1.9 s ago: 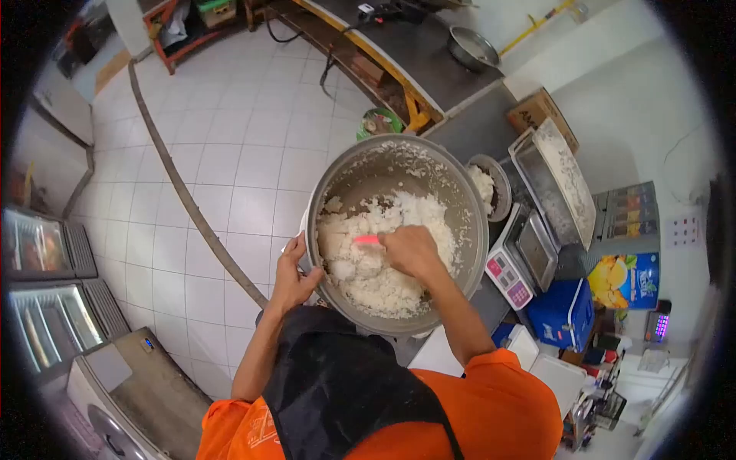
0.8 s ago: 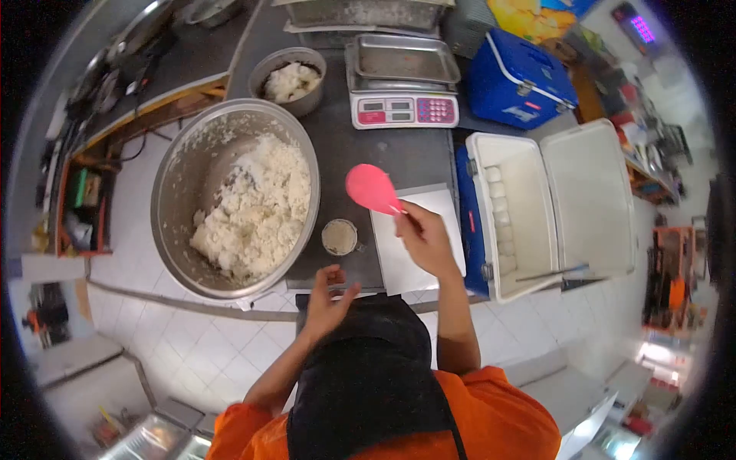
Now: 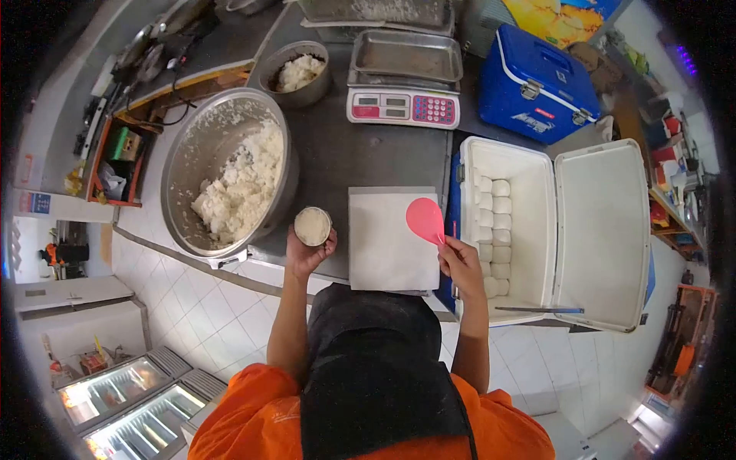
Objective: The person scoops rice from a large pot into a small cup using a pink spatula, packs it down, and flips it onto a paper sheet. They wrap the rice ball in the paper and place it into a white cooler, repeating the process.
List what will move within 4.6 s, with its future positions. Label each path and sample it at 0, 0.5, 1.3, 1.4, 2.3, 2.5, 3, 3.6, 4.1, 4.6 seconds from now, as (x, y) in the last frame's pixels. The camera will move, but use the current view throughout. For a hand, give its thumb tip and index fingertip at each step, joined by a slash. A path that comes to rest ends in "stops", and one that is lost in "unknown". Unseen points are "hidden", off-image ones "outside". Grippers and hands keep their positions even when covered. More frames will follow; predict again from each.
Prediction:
pink rice spatula: (427, 222) (447, 239) (469, 237) (451, 224) (256, 209) (257, 231) (245, 186) (239, 184) (273, 244) (282, 231)
small white cup: (313, 227) (383, 236) (275, 183) (230, 226) (170, 250) (173, 249) (145, 232) (204, 196) (160, 208) (166, 214)
molded rice ball: (313, 224) (347, 230) (397, 239) stops
left hand: (299, 222)/(324, 219) (404, 243)/(396, 223) (269, 177)/(261, 161) (195, 219)/(215, 197) (177, 242)/(173, 239) (182, 243)/(176, 239) (140, 236)/(151, 224) (194, 186)/(204, 182) (153, 205)/(159, 195) (157, 210)/(165, 200)
right hand: (439, 246)/(434, 242) (458, 265)/(451, 263) (466, 267)/(459, 266) (448, 254)/(442, 253) (217, 210)/(225, 206) (216, 229)/(224, 227) (204, 191)/(210, 194) (201, 197)/(203, 181) (238, 232)/(243, 232) (245, 218)/(249, 217)

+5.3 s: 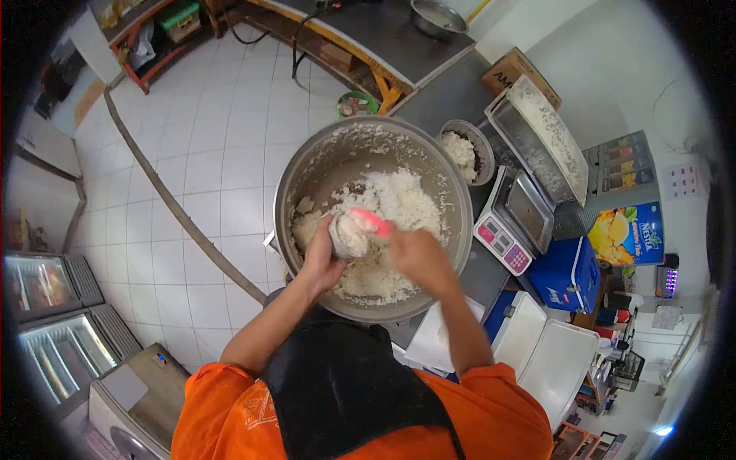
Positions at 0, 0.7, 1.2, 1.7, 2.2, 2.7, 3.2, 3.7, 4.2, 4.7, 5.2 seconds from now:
pink rice spatula: (370, 221) (387, 225) (385, 228) (377, 230) (387, 242) (361, 271) stops
small white cup: (348, 236) (371, 230) (372, 225) (372, 233) (341, 210) (425, 316) (416, 298) stops
molded rice ball: hidden hidden hidden hidden (341, 208) (426, 315) (417, 298) stops
left hand: (329, 213)/(349, 213) (365, 207)/(382, 209) (362, 203)/(380, 202) (368, 208)/(384, 215) (324, 191)/(346, 190) (421, 281)/(436, 283) (440, 379)/(444, 370) (426, 353)/(428, 347) (440, 351)/(440, 346) (447, 329)/(448, 325) (449, 337)/(456, 332)
right hand: (391, 241)/(391, 235) (396, 257)/(394, 233) (392, 266)/(390, 246) (397, 251)/(389, 245) (399, 268)/(404, 259) (398, 333)/(473, 311) (403, 313)/(438, 298) (451, 362)/(457, 356) (457, 359)/(456, 356) (463, 352)/(467, 347) (467, 337)/(466, 334)

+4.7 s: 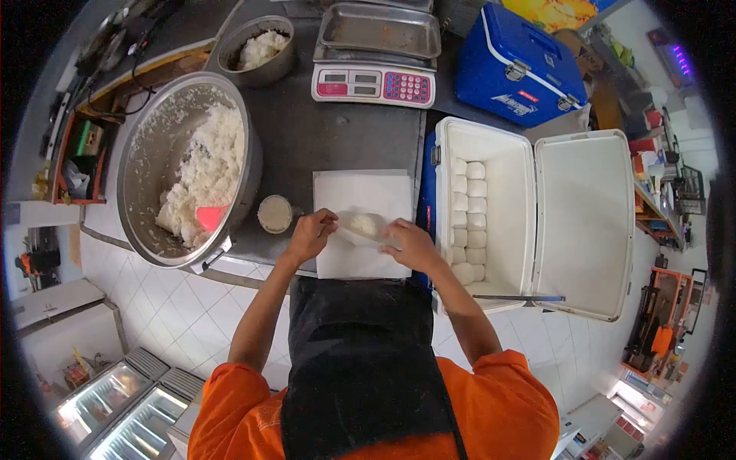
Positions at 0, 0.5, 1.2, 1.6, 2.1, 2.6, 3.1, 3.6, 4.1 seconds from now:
left hand: (334, 224)/(334, 218) (343, 234)/(345, 222) (361, 252)/(364, 238) (358, 252)/(364, 236) (332, 244)/(343, 231) (346, 251)/(345, 236) (342, 231)/(343, 216) (342, 235)/(345, 225) (343, 248)/(340, 223)
right hand: (385, 245)/(388, 235) (393, 221)/(394, 216) (376, 201)/(380, 187) (374, 227)/(376, 223) (378, 251)/(373, 237) (378, 252)/(380, 237) (382, 229)/(388, 222) (379, 236)/(376, 224) (341, 228)/(365, 206)

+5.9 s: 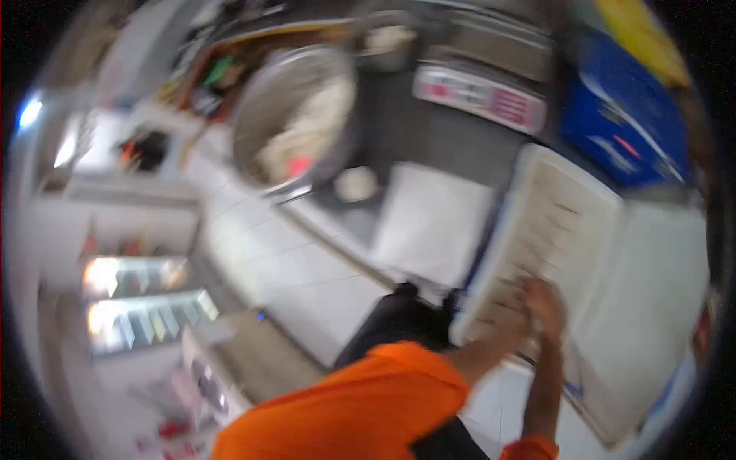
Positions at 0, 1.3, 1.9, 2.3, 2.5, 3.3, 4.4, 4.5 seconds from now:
pink rice spatula: (299, 167) (299, 167) (299, 167) (299, 167) (298, 169) (302, 98) outside outside
small white cup: (357, 184) (406, 224) (424, 210) (321, 253) (274, 254) (208, 179) (249, 26) (248, 12)
molded rice ball: (357, 184) (406, 223) (418, 224) (425, 225) stops
left hand: (516, 322)/(519, 315) (401, 203)/(414, 210) (426, 227)/(425, 203) (300, 237)/(322, 239) (254, 246)/(274, 243) (193, 176)/(201, 171) (239, 21)/(245, 19) (238, 8)/(244, 6)
right hand: (519, 294)/(520, 284) (392, 261)/(441, 246) (432, 318)/(469, 315) (370, 238)/(378, 231) (273, 168)/(274, 161) (263, 107)/(271, 103) outside outside

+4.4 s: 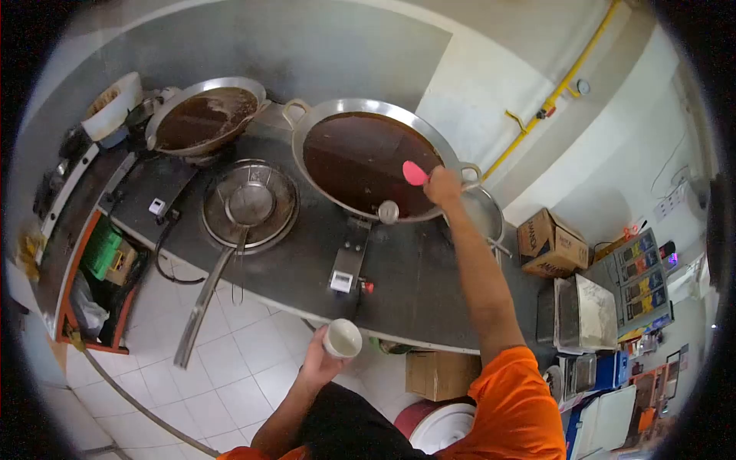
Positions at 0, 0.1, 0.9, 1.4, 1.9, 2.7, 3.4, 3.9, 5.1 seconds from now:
pink rice spatula: (415, 174) (406, 179) (430, 317) outside outside outside outside outside outside
small white cup: (342, 339) (342, 298) (435, 310) outside outside outside outside stops
left hand: (327, 328)/(344, 327) (329, 288)/(346, 288) (429, 287)/(444, 298) outside outside outside outside outside outside
right hand: (425, 180)/(433, 180) (415, 183)/(422, 181) (455, 333)/(459, 332) outside unknown

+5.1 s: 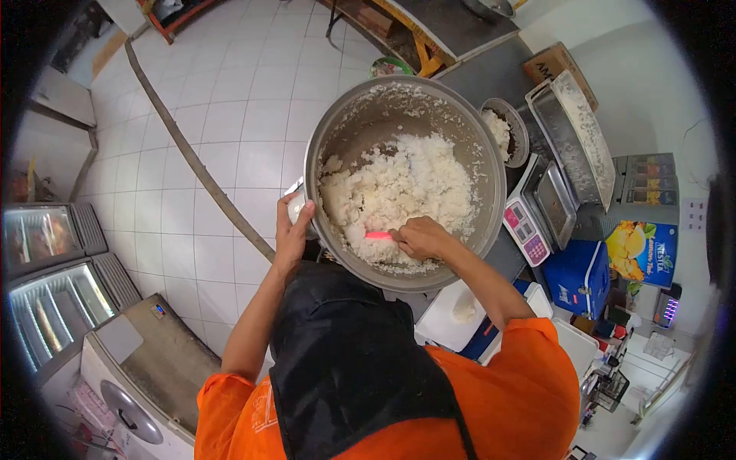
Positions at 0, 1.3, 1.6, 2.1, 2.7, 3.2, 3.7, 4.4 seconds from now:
pink rice spatula: (377, 235) (449, 216) (399, 217) (399, 247) (415, 187) (434, 194) (435, 199) (445, 192)
small white cup: (297, 208) (413, 211) (380, 190) (355, 187) (404, 196) (410, 190) (416, 209) (414, 199)
left hand: (309, 201)/(303, 195) (409, 188)/(421, 194) (367, 167)/(386, 170) (339, 163)/(362, 164) (398, 171)/(414, 174) (404, 170)/(420, 170) (415, 187)/(429, 190) (407, 171)/(426, 176)
right hand: (401, 242)/(402, 240) (465, 249)/(465, 233) (421, 224)/(420, 218) (419, 247)/(415, 247) (438, 210)/(437, 201) (455, 219)/(449, 213) (455, 213)/(455, 218) (457, 214)/(441, 223)

